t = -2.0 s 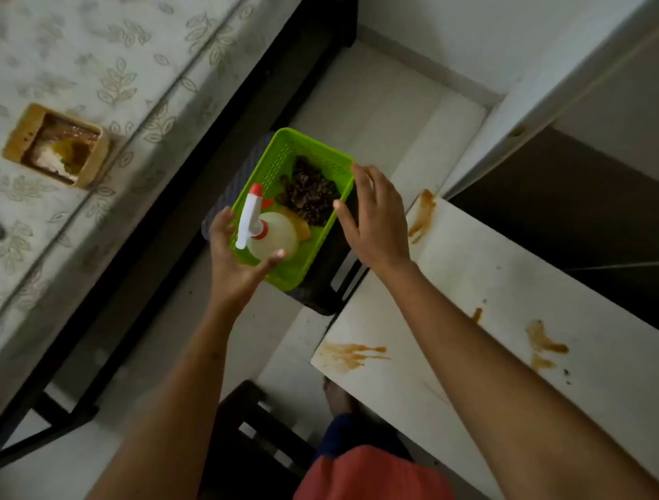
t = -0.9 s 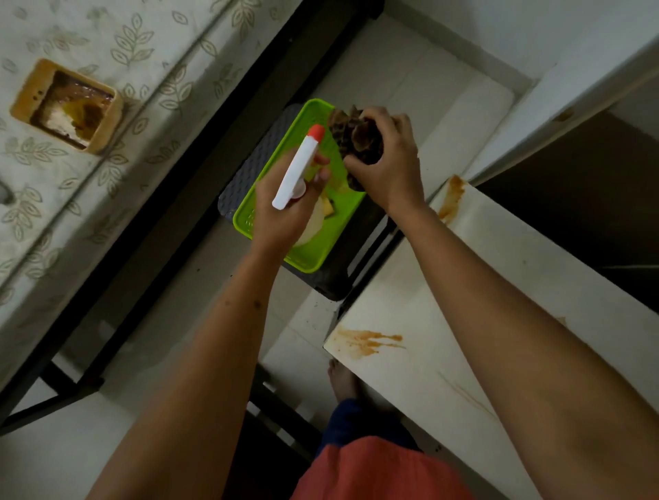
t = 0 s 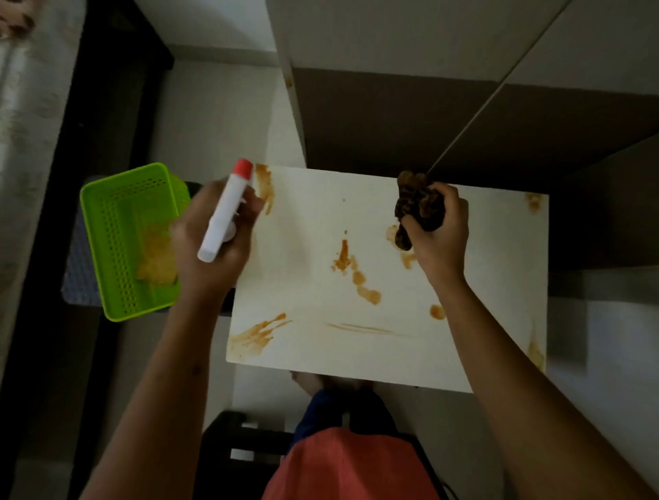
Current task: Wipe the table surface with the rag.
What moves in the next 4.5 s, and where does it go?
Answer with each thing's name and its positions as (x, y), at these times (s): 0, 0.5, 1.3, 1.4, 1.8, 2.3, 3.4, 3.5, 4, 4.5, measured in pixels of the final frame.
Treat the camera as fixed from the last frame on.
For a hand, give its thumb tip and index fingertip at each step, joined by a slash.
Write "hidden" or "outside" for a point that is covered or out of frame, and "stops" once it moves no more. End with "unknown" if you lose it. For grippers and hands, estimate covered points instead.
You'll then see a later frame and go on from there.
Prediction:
white spray bottle with red nozzle: (223, 227) (359, 264) (359, 272) (358, 271) (343, 265) (324, 256) (282, 240) (281, 237) (270, 229) (264, 239)
dark brown patterned rag: (418, 206) (491, 255) (474, 273) (471, 272) (448, 271) (410, 264) (351, 285) (357, 276) (394, 228) (324, 280)
left hand: (249, 202)/(254, 197) (390, 256)/(391, 235) (397, 270)/(386, 256) (397, 269)/(385, 258) (376, 259)/(368, 250) (358, 245)/(346, 244) (312, 227)/(301, 213) (310, 224)/(299, 210) (298, 214)/(289, 212) (292, 225)/(283, 233)
right hand: (402, 216)/(427, 188) (474, 260)/(500, 239) (459, 276)/(482, 256) (456, 276)/(479, 255) (434, 275)/(458, 256) (397, 278)/(399, 255) (344, 298)/(337, 281) (349, 287)/(344, 270) (383, 233)/(389, 217) (324, 294)/(308, 286)

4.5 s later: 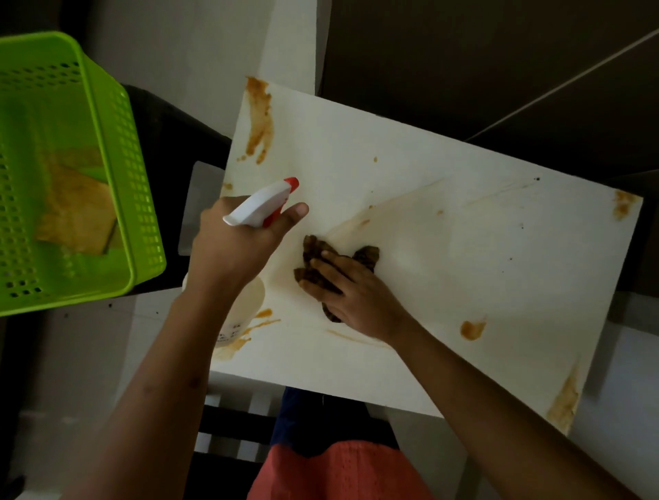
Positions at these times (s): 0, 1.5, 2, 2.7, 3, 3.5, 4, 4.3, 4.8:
white spray bottle with red nozzle: (255, 214) (147, 207) (147, 211) (132, 203) (127, 203) (119, 180) (167, 163) (158, 165) (152, 171)
dark brown patterned rag: (332, 274) (380, 168) (252, 256) (271, 134) (232, 220) (263, 77) (387, 127) (337, 119) (265, 87)
left hand: (306, 197)/(288, 208) (198, 181)/(177, 180) (192, 188)/(184, 189) (171, 176)/(166, 178) (167, 171)/(154, 170) (162, 135)/(146, 137) (213, 131)/(197, 128) (203, 131)/(185, 124) (197, 137)/(181, 142)
right hand: (327, 290)/(307, 276) (364, 167)/(365, 141) (246, 276)/(226, 260) (261, 150)/(250, 126) (218, 247)/(200, 236) (250, 57)/(247, 39) (385, 98)/(393, 106) (325, 95)/(333, 97) (237, 84)/(245, 84)

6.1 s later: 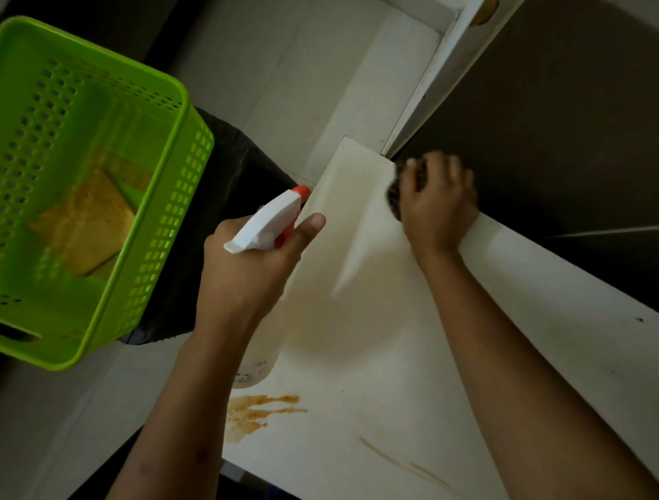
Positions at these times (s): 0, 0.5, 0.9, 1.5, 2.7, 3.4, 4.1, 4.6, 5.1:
white spray bottle with red nozzle: (262, 235) (260, 234) (228, 232) (204, 268) (194, 282) (252, 240) (438, 228) (544, 261) (588, 276)
dark brown patterned rag: (416, 186) (361, 158) (307, 213) (335, 161) (306, 182) (351, 149) (459, 209) (579, 277) outside
left hand: (318, 205)/(298, 213) (315, 206)/(300, 204) (285, 206)/(265, 233) (268, 235)/(251, 212) (267, 245)/(245, 258) (320, 210)/(299, 210) (505, 209)/(469, 212) (635, 263)/(550, 239) outside/(570, 260)
right hand: (417, 160)/(424, 166) (349, 132)/(358, 134) (264, 251)/(270, 239) (305, 156)/(314, 155) (268, 203)/(281, 201) (320, 130)/(324, 129) (465, 180)/(460, 192) (600, 252)/(581, 260) outside

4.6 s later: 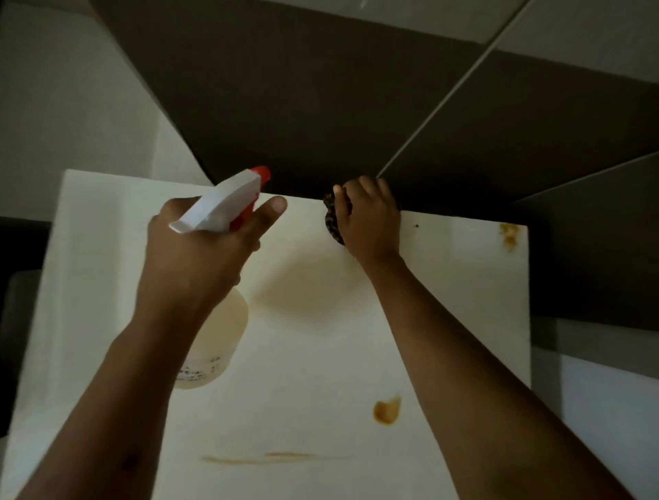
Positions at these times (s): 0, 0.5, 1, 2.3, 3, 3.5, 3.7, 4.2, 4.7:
white spray bottle with red nozzle: (215, 218) (294, 213) (348, 215) (365, 213) (345, 221) (346, 224) (356, 226) (367, 228) (386, 232)
dark brown patterned rag: (348, 212) (468, 228) (523, 235) (525, 305) (429, 216) (504, 229) (475, 228) (507, 228) (523, 328)
left hand: (269, 188)/(240, 194) (353, 196)/(303, 203) (407, 206)/(352, 203) (424, 205)/(369, 196) (400, 212)/(348, 206) (404, 214)/(354, 215) (412, 217)/(362, 217) (433, 217)/(362, 211) (451, 230)/(389, 214)
right hand: (344, 184)/(348, 197) (474, 201)/(471, 212) (555, 216)/(548, 224) (547, 287)/(536, 295) (395, 204)/(397, 210) (500, 202)/(500, 212) (472, 203)/(469, 213) (522, 200)/(519, 207) (544, 312)/(531, 325)

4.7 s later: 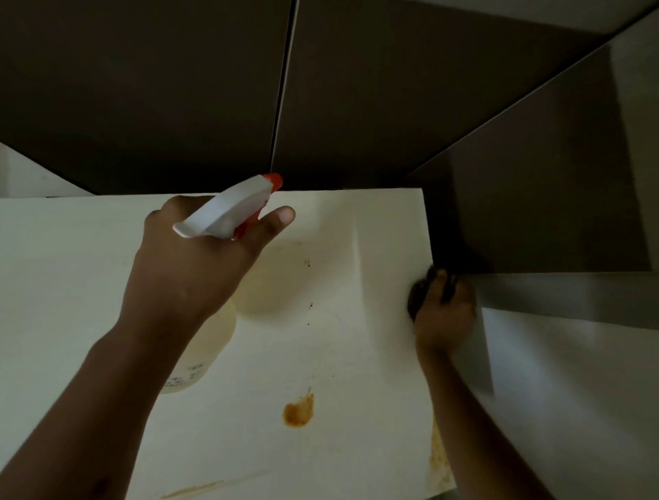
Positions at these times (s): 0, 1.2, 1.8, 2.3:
white spray bottle with red nozzle: (222, 223) (246, 245) (248, 245) (233, 232)
dark brown patterned rag: (430, 293) (423, 233) (342, 195) (408, 198)
left hand: (280, 208)/(241, 199) (308, 226)/(279, 239) (310, 224)/(278, 239) (296, 212)/(257, 210)
right hand: (445, 273)/(439, 287) (439, 211)/(433, 223) (312, 186)/(312, 187) (406, 168)/(409, 175)

